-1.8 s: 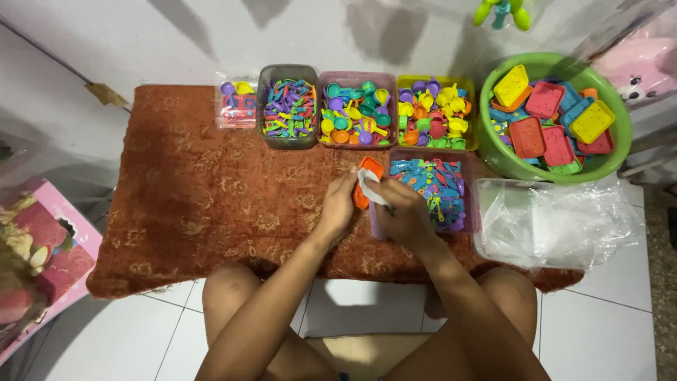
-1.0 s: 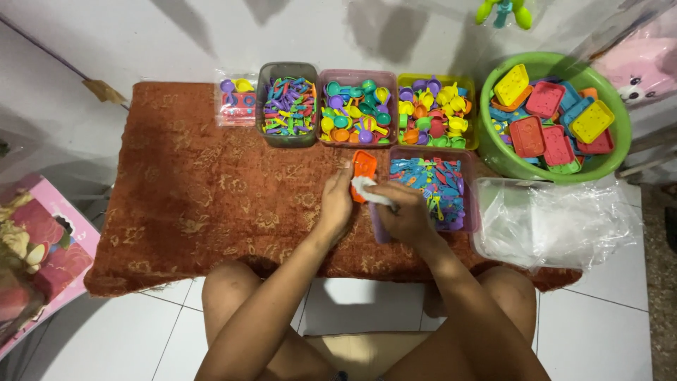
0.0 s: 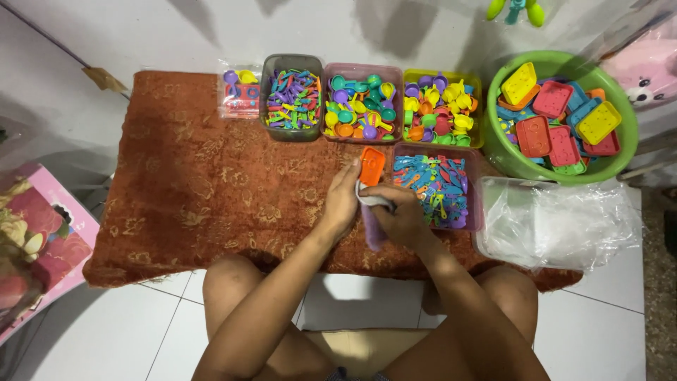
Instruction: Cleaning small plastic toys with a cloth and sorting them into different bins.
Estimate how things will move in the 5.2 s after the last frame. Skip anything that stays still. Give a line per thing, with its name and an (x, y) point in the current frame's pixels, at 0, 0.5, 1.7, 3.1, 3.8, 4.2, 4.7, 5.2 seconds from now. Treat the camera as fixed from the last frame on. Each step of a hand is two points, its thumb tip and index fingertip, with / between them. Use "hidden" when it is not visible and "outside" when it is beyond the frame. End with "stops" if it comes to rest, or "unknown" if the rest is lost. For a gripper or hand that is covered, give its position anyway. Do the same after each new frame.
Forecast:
orange toy stove: (370, 171) (364, 167) (376, 168) (374, 170) (381, 180) (387, 181) (382, 183) (377, 173)
purple and white cloth: (371, 214) (368, 195) (383, 210) (389, 209) (397, 207) (402, 204) (408, 203) (399, 206)
left hand: (355, 163)/(371, 161) (353, 160)/(367, 151) (367, 173)/(375, 149) (367, 169)/(374, 143) (376, 179)/(385, 156) (397, 204)/(391, 154) (383, 187)/(387, 164) (382, 179)/(384, 154)
right hand: (375, 205)/(359, 194) (370, 207)/(361, 191) (370, 204)/(372, 193) (369, 199)/(374, 185) (382, 189)/(388, 174) (390, 175)/(394, 177) (396, 178)/(396, 175) (378, 191)/(386, 192)

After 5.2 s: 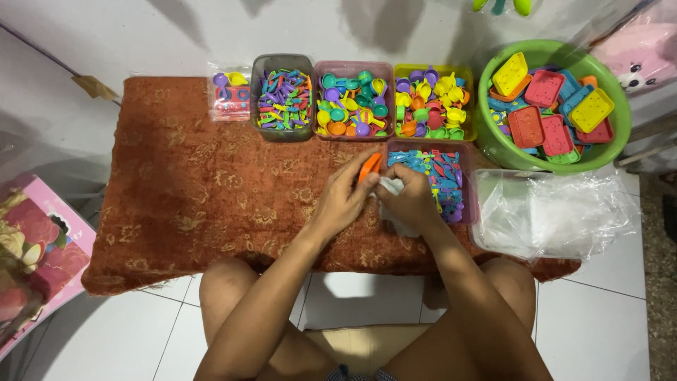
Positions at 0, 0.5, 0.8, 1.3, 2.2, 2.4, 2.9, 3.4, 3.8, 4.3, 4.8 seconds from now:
orange toy stove: (370, 170) (369, 186) (368, 190) (366, 190) (369, 194) (371, 196) (369, 186) (371, 180) (372, 193) (366, 181) (370, 188)
left hand: (374, 176)/(377, 151) (362, 159)/(376, 190) (361, 161)/(369, 193) (358, 159)/(368, 192) (371, 167)/(380, 202) (370, 175)/(381, 190) (362, 168)/(378, 174) (366, 174)/(375, 163) (369, 178)/(381, 187) (388, 198)/(378, 150) (376, 183)/(378, 159)
right hand: (373, 189)/(380, 189) (375, 181)/(379, 176) (368, 192)/(371, 189) (367, 189)/(368, 187) (378, 179)/(385, 175) (380, 181)/(383, 173) (375, 183)/(378, 176) (373, 186)/(380, 179) (379, 181)/(379, 173) (378, 183)/(378, 181) (381, 182)/(383, 177)

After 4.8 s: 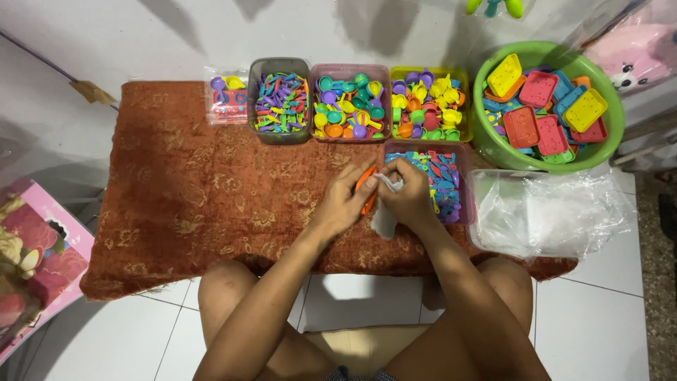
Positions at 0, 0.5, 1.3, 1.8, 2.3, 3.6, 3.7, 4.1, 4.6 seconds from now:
purple and white cloth: (386, 206) (387, 205) (387, 206) (385, 205) (386, 192) (383, 202) (382, 204) (383, 203) (386, 208)
left hand: (373, 183)/(375, 159) (364, 173)/(381, 165) (371, 176)/(367, 207) (375, 184)/(373, 159) (350, 154)/(374, 181) (359, 160)/(374, 193) (363, 161)/(377, 194) (365, 162)/(377, 200) (348, 159)/(366, 184)
right hand: (378, 182)/(380, 177) (380, 180)/(378, 177) (379, 181)/(378, 168) (372, 180)/(383, 182) (377, 174)/(378, 169) (369, 184)/(375, 180) (364, 185)/(370, 180) (369, 180)/(371, 181) (379, 187)/(378, 179)

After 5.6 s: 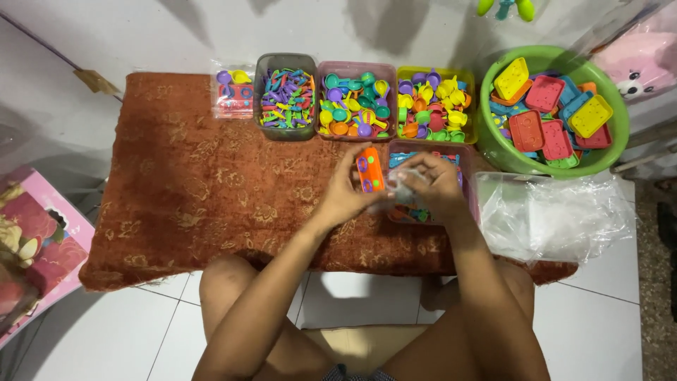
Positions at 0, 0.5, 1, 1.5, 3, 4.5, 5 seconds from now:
orange toy stove: (369, 171) (376, 179) (383, 178) (372, 171) (367, 168) (381, 180) (383, 174)
purple and white cloth: (400, 188) (391, 202) (395, 218) (384, 193) (383, 170) (382, 166) (380, 178)
left hand: (392, 198)/(371, 146) (385, 205)/(377, 153) (396, 210)/(382, 152) (382, 180)/(371, 142) (361, 152)/(379, 149) (387, 186)/(350, 137) (391, 188)/(352, 132)
right hand: (397, 173)/(400, 167) (382, 189)/(394, 161) (394, 173)/(402, 158) (387, 182)/(377, 163) (381, 183)/(374, 173) (397, 169)/(385, 159) (397, 167)/(390, 161)

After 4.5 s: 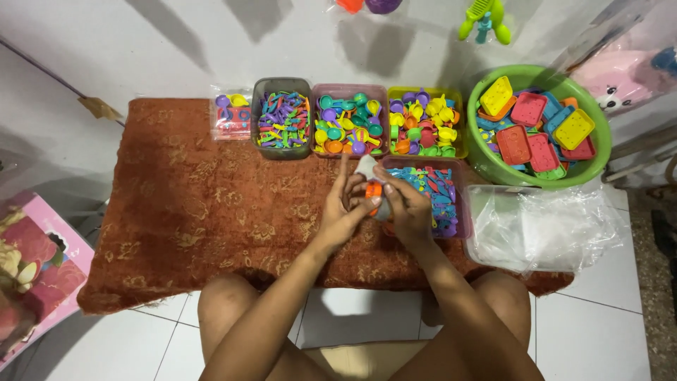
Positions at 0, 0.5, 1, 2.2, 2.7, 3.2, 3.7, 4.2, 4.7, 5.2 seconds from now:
orange toy stove: (373, 197) (375, 190) (360, 177) hidden hidden hidden hidden (353, 212) stops
purple and white cloth: (373, 183) (373, 195) (367, 188) (363, 203) (344, 188) (345, 191) (341, 180) (327, 176) (344, 176) (359, 166)
purple toy cup: hidden hidden hidden hidden hidden (416, 94) (416, 94) (393, 104) (333, 177) (366, 179)
left hand: (379, 202)/(343, 156) (383, 204)/(345, 151) (365, 186)/(349, 158) (343, 184)/(351, 191) (326, 169)/(335, 181) (324, 163)/(339, 173) (327, 170)/(331, 179) (307, 155)/(318, 164) (337, 168)/(335, 167) (363, 165)/(362, 177)
right hand: (388, 186)/(377, 176) (389, 184)/(381, 178) (379, 198)/(368, 186) (416, 139)/(416, 137) (415, 109)/(415, 111) (359, 181)/(360, 178) (413, 109)/(416, 111) (399, 116)/(396, 106) (385, 178)/(375, 170) (369, 184)/(369, 165)

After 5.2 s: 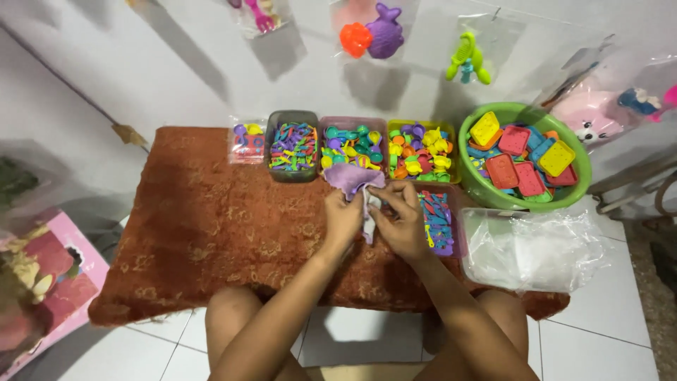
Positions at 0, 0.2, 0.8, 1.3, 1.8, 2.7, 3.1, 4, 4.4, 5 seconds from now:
purple and white cloth: (360, 192) (371, 191) (370, 196) (368, 201) (378, 202) (370, 204) (365, 201) (365, 201) (360, 206) (368, 203)
left hand: (363, 191)/(362, 202) (363, 196)/(365, 198) (368, 198)/(370, 195) (366, 201)/(366, 193) (381, 212)/(372, 192) (374, 205)/(366, 195) (360, 198)/(361, 194) (359, 199)/(363, 207) (359, 199)/(362, 200) (373, 207)/(364, 197)
right hand: (368, 208)/(368, 191) (388, 188)/(387, 195) (385, 193)/(376, 206) (380, 193)/(370, 194) (384, 195)/(377, 199) (382, 207)/(373, 209) (376, 204)/(367, 205) (374, 207)/(365, 211) (366, 210)/(364, 210) (376, 205)/(369, 203)

